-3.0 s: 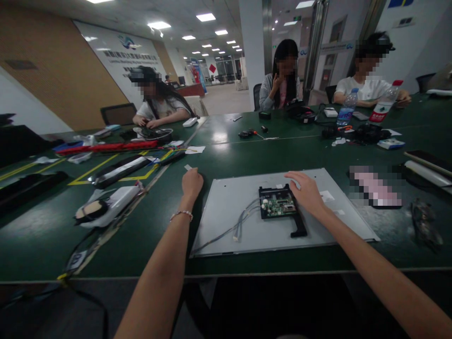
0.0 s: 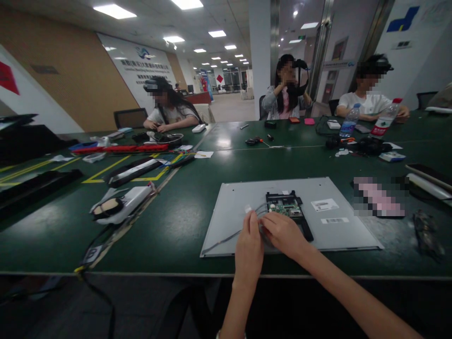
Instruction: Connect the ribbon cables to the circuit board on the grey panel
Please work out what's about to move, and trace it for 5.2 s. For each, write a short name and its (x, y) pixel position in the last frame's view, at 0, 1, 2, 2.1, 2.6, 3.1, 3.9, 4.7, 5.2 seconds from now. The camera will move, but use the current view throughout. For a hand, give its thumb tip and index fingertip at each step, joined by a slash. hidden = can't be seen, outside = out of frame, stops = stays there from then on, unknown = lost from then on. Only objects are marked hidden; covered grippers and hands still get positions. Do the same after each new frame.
grey flat panel: (284, 215) (284, 215) (284, 215) (284, 215) (273, 211) (232, 206) (223, 204) stops
circuit board in black frame: (285, 208) (285, 208) (285, 208) (285, 208) (285, 208) (285, 208) (224, 202) (215, 188) (215, 187)
long white tape strip: (249, 211) (254, 212) (259, 215) (260, 216) (195, 204) (195, 204) (195, 204) (195, 204) (201, 178)
left hand: (254, 230)/(257, 211) (257, 223)/(259, 215) (258, 223)/(258, 212) (258, 221)/(258, 211) (254, 220)/(250, 208) (253, 221)/(249, 207) (235, 219)/(224, 199) (222, 196)/(209, 184) (188, 194)/(188, 196)
right hand: (266, 226)/(260, 228) (268, 229)/(262, 231) (347, 227)/(344, 206) (349, 231)/(345, 211) (323, 239)/(320, 214) (272, 236)/(273, 212) (254, 232)/(249, 211) unknown

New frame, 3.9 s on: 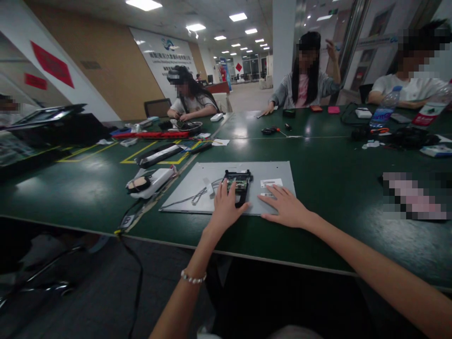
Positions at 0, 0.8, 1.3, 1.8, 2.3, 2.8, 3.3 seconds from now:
circuit board in black frame: (235, 186) (227, 171) stops
long white tape strip: (208, 186) (208, 186) (215, 161) (219, 147) hidden hidden (222, 155)
left hand: (246, 203)/(236, 183) (234, 180)/(223, 169) (203, 176)/(203, 178) (218, 153)/(217, 153) (192, 170)/(180, 168) unknown

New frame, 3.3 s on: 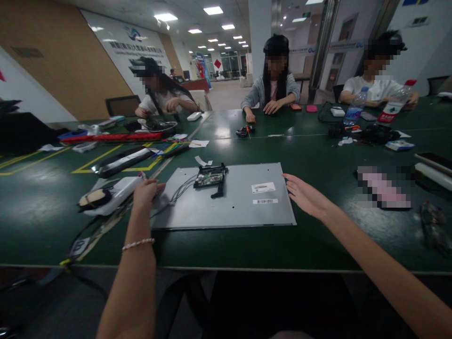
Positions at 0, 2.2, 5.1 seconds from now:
grey flat panel: (220, 195) (282, 203) (286, 203)
left hand: (162, 185)/(160, 181) (211, 194)/(200, 182) (215, 196)/(205, 185)
right hand: (288, 177)/(279, 173) (352, 196)/(355, 180) (393, 213)/(402, 200)

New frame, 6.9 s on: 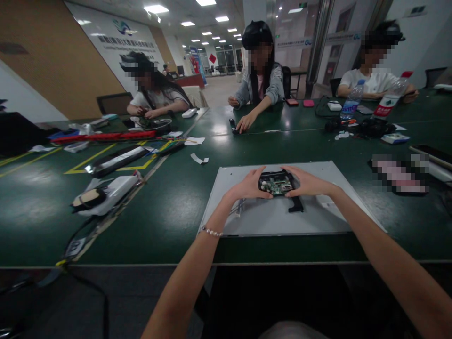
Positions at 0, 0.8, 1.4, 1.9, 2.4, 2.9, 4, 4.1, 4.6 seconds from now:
short white tape strip: (205, 160) (205, 160) hidden hidden (207, 158) hidden (282, 174) (282, 173) (277, 170)
left hand: (271, 199)/(266, 165) (269, 196)/(264, 168) (207, 162)/(209, 161) (205, 158)/(207, 161) (204, 161)/(204, 160) (206, 159)/(206, 159) (274, 177)/(278, 177) (274, 177)/(277, 177) (268, 178)/(270, 171)
right hand: (287, 195)/(279, 167) (290, 183)/(284, 168) (293, 171)/(289, 170) (292, 172)/(287, 172) (291, 173)/(286, 173) (291, 174)/(287, 172) (284, 177)/(279, 174) (283, 178)/(278, 173) (285, 170)/(280, 170)

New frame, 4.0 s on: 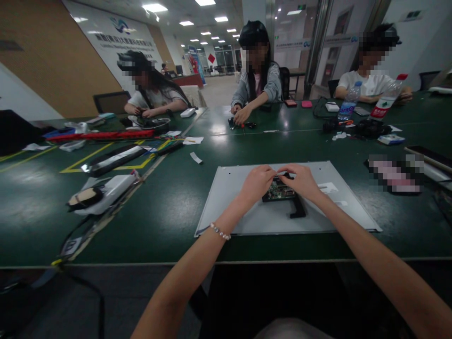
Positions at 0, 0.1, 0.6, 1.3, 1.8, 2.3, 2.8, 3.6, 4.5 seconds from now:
grey cable bundle: (239, 208) (239, 208) (239, 208) (239, 208) (239, 208) (239, 208) (239, 208) (239, 208) (242, 200)
long white tape strip: (196, 158) (196, 158) (196, 158) (196, 158) (196, 158) (192, 160) (206, 132) (245, 194) (239, 191)
left hand: (272, 176)/(276, 176) (272, 177)/(275, 177) (266, 178)/(269, 171) (265, 179)/(266, 169) (206, 168)/(209, 166) (204, 168)/(204, 163) (206, 145)/(212, 143) (247, 209)/(256, 191) (239, 207)/(245, 199)
right hand: (282, 177)/(277, 174) (281, 177)/(276, 173) (283, 170)/(278, 170) (284, 176)/(278, 173) (285, 175)/(279, 171) (286, 175)/(279, 171) (284, 172)/(278, 169) (265, 198)/(255, 193) (253, 209)/(249, 211)

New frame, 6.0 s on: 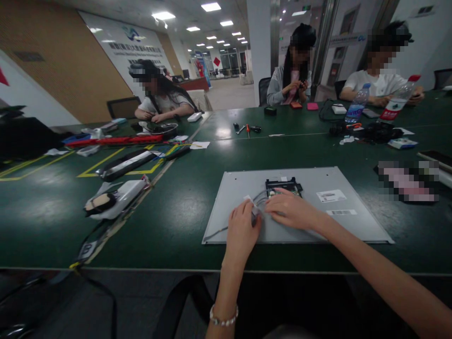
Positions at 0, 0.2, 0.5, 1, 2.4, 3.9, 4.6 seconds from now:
grey flat panel: (289, 205) (289, 205) (289, 205) (285, 204) (228, 197) (219, 196) (217, 195)
circuit board in black frame: (285, 196) (285, 196) (285, 196) (285, 196) (285, 196) (217, 188) (207, 180)
left hand: (257, 216)/(256, 206) (257, 216)/(257, 205) (255, 215)/(258, 205) (253, 215)/(256, 204) (252, 214)/(255, 207) (225, 207)/(222, 189) (218, 190)/(212, 177)
right hand: (272, 212)/(267, 217) (295, 189)/(287, 185) (332, 193)/(327, 177) (327, 207)/(324, 187) (257, 198)/(266, 181) (251, 196)/(255, 183) (251, 196)/(255, 183)

